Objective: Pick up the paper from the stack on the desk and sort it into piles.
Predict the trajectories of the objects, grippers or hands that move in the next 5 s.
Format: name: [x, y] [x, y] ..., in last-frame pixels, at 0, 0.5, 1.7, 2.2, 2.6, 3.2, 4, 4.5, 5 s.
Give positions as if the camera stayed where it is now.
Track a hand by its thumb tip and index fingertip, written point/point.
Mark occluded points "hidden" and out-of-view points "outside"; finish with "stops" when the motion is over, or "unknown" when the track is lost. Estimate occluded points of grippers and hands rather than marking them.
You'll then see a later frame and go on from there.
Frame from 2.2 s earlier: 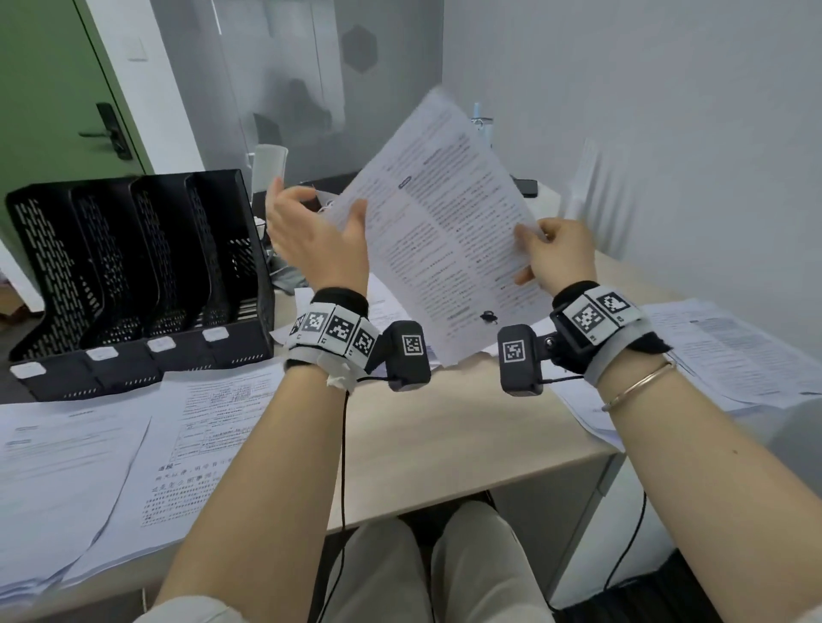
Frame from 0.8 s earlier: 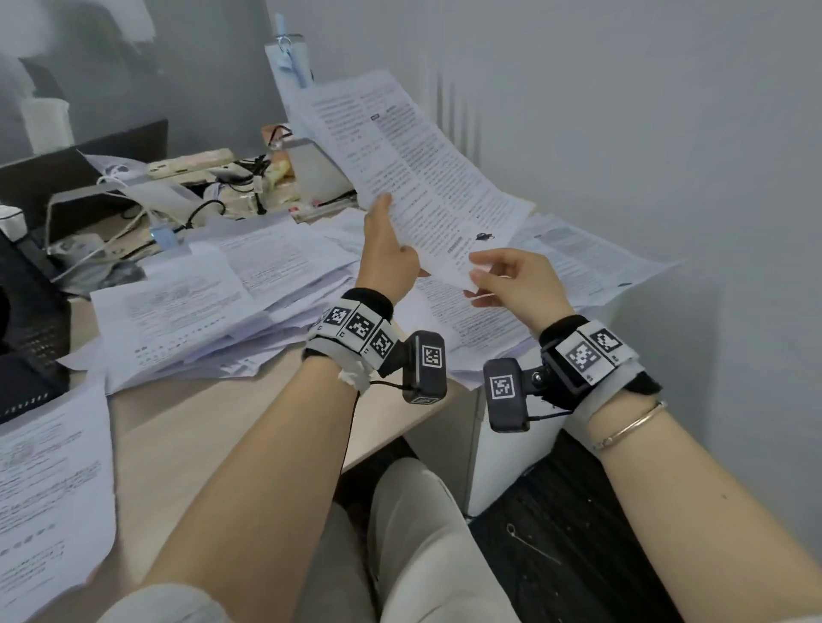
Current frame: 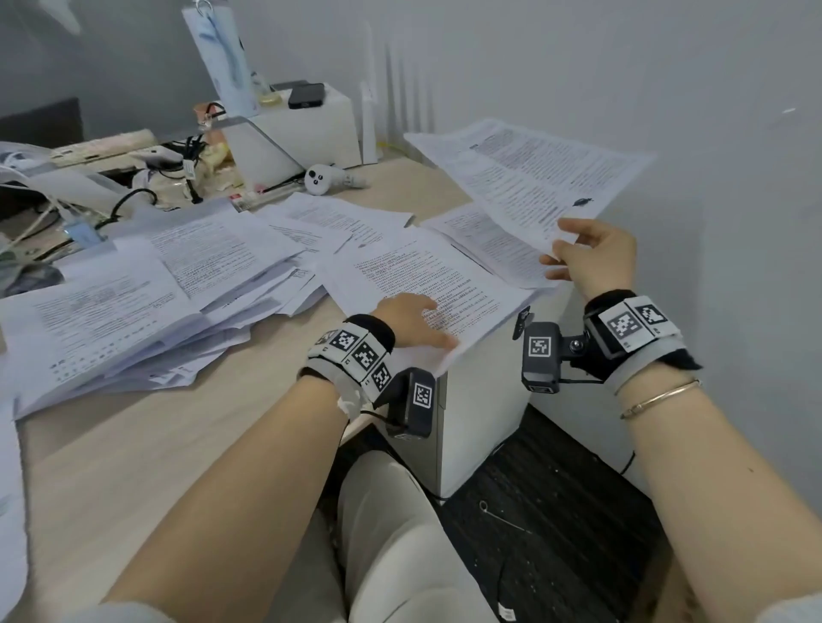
two-column printed sheet with black logo: [529, 177] [546, 218] [512, 239] stops
printed sheet with table and large heading: [92, 321] [92, 321] [92, 321] [64, 322] [79, 331] [160, 210] [202, 212] [149, 222] [198, 250]
left hand: [458, 341]/[434, 303] [453, 362]/[434, 306] [228, 301]/[227, 296] [47, 386]/[47, 387] [68, 406]/[72, 395] [146, 318]/[165, 286] [193, 309]/[189, 272] [172, 309]/[154, 276] [158, 340]/[166, 298]
right hand: [557, 245]/[558, 224] [562, 273]/[564, 255] [297, 267]/[292, 259] [175, 306]/[188, 292] [205, 314]/[184, 320] [317, 278]/[287, 251] [361, 354]/[388, 314] [365, 352]/[386, 317] [361, 299]/[381, 269]

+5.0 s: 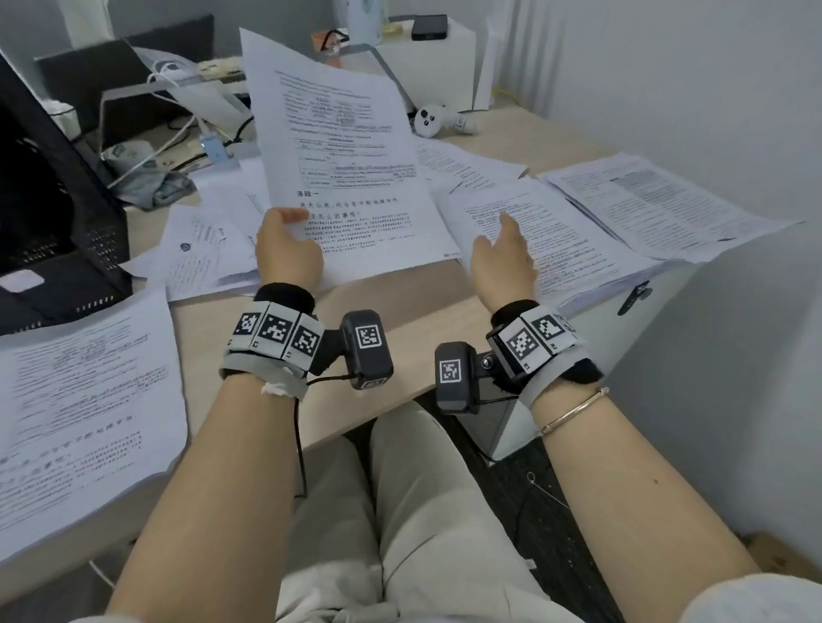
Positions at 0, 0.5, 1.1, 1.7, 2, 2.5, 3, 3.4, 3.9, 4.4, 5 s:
printed sheet with table and large heading: [347, 164] [269, 197] [30, 240] outside outside outside [19, 435] stops
sheet with dense printed paragraphs: [328, 176] [328, 176] [328, 176] [328, 176] [328, 176] [328, 176] [328, 176] [328, 176] [318, 180] [312, 213] [207, 142]
left hand: [291, 251]/[300, 213] [204, 294]/[214, 249] outside outside outside outside outside [103, 254]/[106, 235] [217, 232]/[208, 217] [201, 224]/[234, 250] [75, 290]/[66, 218]
right hand: [482, 240]/[503, 213] [379, 249]/[391, 223] [216, 250]/[203, 197] [10, 305]/[3, 280] [74, 311]/[61, 276] [116, 352]/[113, 319] [177, 324]/[178, 310] [286, 239]/[279, 232] [295, 249]/[314, 231] [252, 243]/[267, 266] [259, 246]/[259, 215]

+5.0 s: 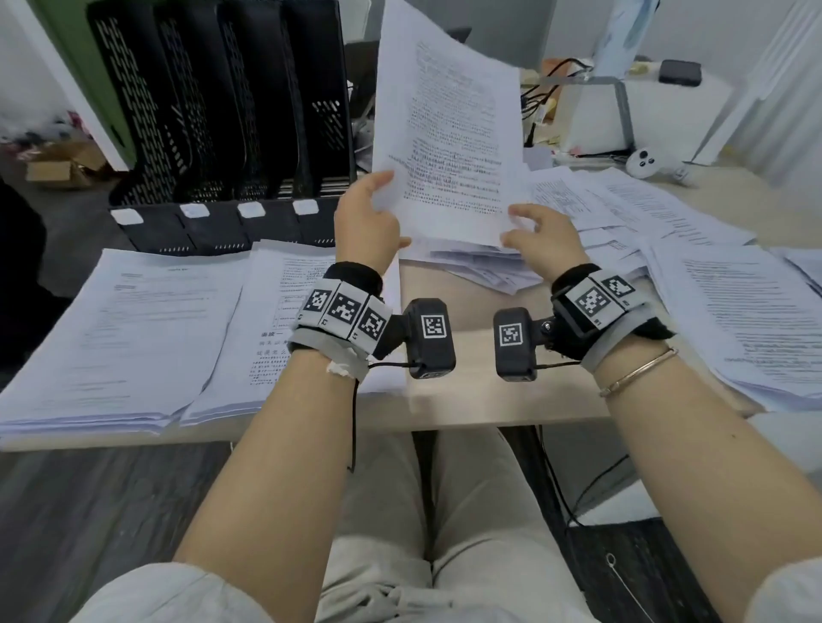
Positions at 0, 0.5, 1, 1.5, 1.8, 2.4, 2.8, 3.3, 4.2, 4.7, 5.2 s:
sheet with dense printed paragraphs: [450, 135] [365, 165] [243, 189] [134, 177] [239, 160] [469, 139] [600, 156] [736, 182] [755, 313] stops
left hand: [374, 227]/[386, 171] [302, 262]/[320, 221] [203, 298]/[212, 247] [157, 295]/[140, 242] [227, 278]/[229, 219] [421, 258]/[440, 205] [542, 262]/[562, 214] [674, 234]/[664, 203] [772, 349]/[742, 315] [632, 272]/[624, 263] [465, 219]/[454, 207]
right hand: [504, 235]/[507, 209] [453, 239]/[423, 216] [369, 232]/[346, 218] [344, 241]/[322, 236] [372, 236]/[355, 216] [527, 248]/[516, 245] [647, 260]/[638, 245] outside outside [755, 277]/[744, 257] [538, 234]/[532, 222]

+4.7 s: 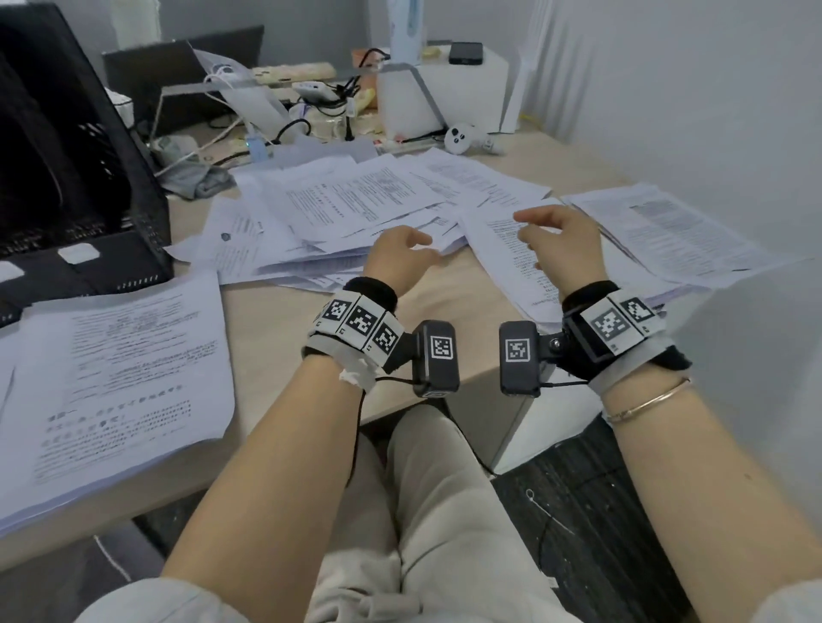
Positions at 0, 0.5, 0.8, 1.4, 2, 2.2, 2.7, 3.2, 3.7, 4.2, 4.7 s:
printed sheet with table and large heading: [357, 199] [357, 199] [357, 199] [321, 207] [376, 224] [379, 212] [413, 132] [401, 138] [371, 194] [223, 163] outside
left hand: [433, 248]/[429, 240] [267, 229]/[258, 218] [234, 244]/[223, 232] [252, 229]/[230, 217] [307, 255]/[321, 251] [290, 251]/[322, 230] [322, 219]/[338, 183] [341, 223]/[342, 189] [293, 260]/[306, 212] [168, 281]/[174, 224] outside
right hand: [523, 231]/[511, 216] [346, 229]/[341, 219] [274, 254]/[281, 244] [310, 212]/[310, 196] [432, 232]/[436, 229] [439, 247]/[440, 232] [479, 235]/[462, 209] [508, 240]/[476, 209] [460, 252]/[430, 227] [362, 222]/[326, 197] [185, 235]/[173, 195]

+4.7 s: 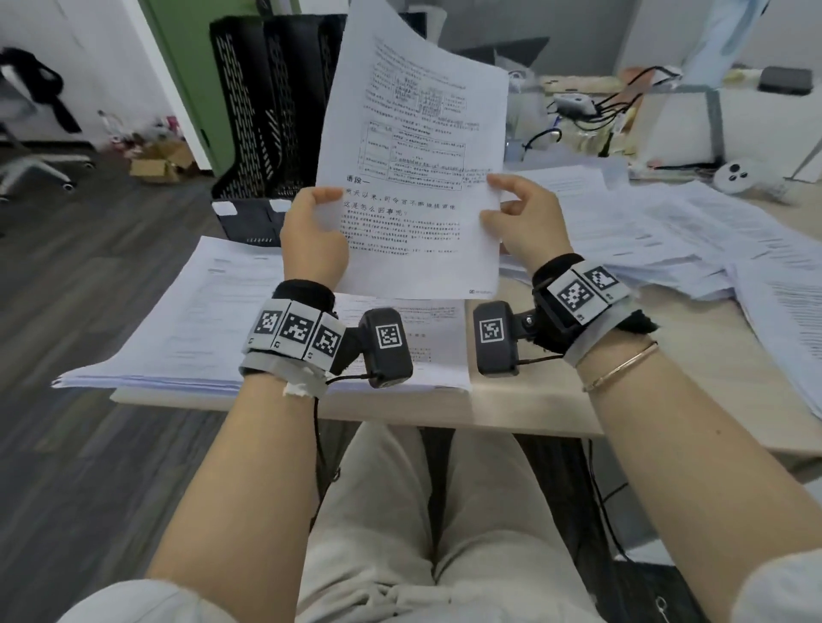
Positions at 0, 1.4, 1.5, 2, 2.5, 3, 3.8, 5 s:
printed sheet with table and large heading: [415, 161] [414, 307] stops
printed form with small title and handwriting: hidden [580, 210] [580, 210] [580, 210] [580, 210] [568, 212] [563, 142] [617, 165]
left hand: [321, 244]/[336, 194] [390, 231]/[406, 230] [416, 225]/[431, 225] [534, 223]/[529, 211] [542, 303]/[537, 281] [559, 217]/[544, 238] [471, 207]/[479, 164] [561, 110]/[488, 32]
right hand: [486, 214]/[487, 178] [491, 283]/[499, 273] [526, 266]/[529, 261] [598, 253]/[593, 240] [557, 288]/[557, 274] [567, 274]/[572, 274] [647, 214]/[636, 184] [773, 177]/[761, 187]

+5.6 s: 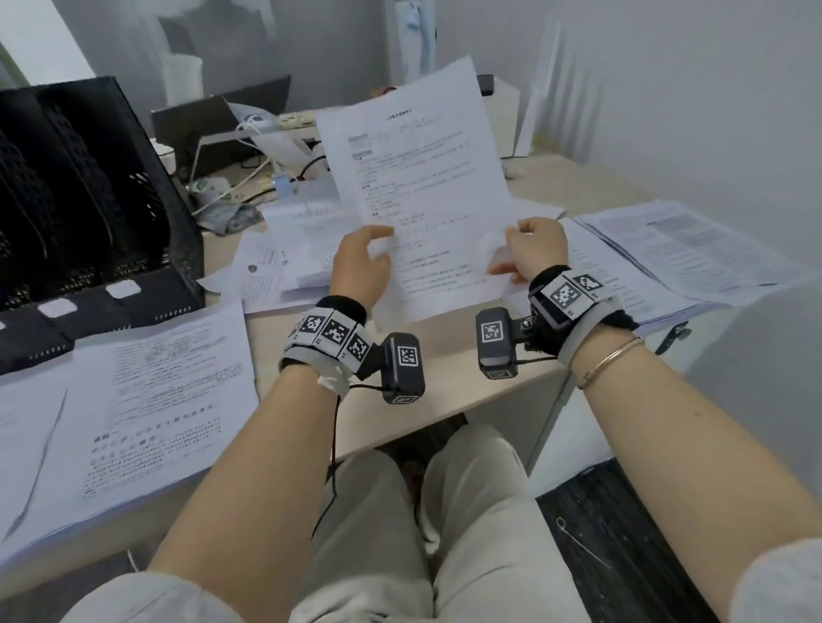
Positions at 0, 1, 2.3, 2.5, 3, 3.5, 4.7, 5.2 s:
printed form with small title and handwriting: [421, 193] [340, 191] [203, 235] [126, 247] outside outside outside outside
left hand: [379, 256]/[390, 229] [325, 260]/[316, 222] [115, 341]/[133, 287] outside/[7, 311] outside outside [53, 324]/[71, 314] [229, 291]/[230, 292]
right hand: [515, 227]/[504, 231] [494, 253]/[493, 235] [302, 245]/[294, 216] [212, 263]/[209, 233] [36, 331]/[4, 296] outside [155, 330]/[159, 318] [325, 262]/[324, 254]

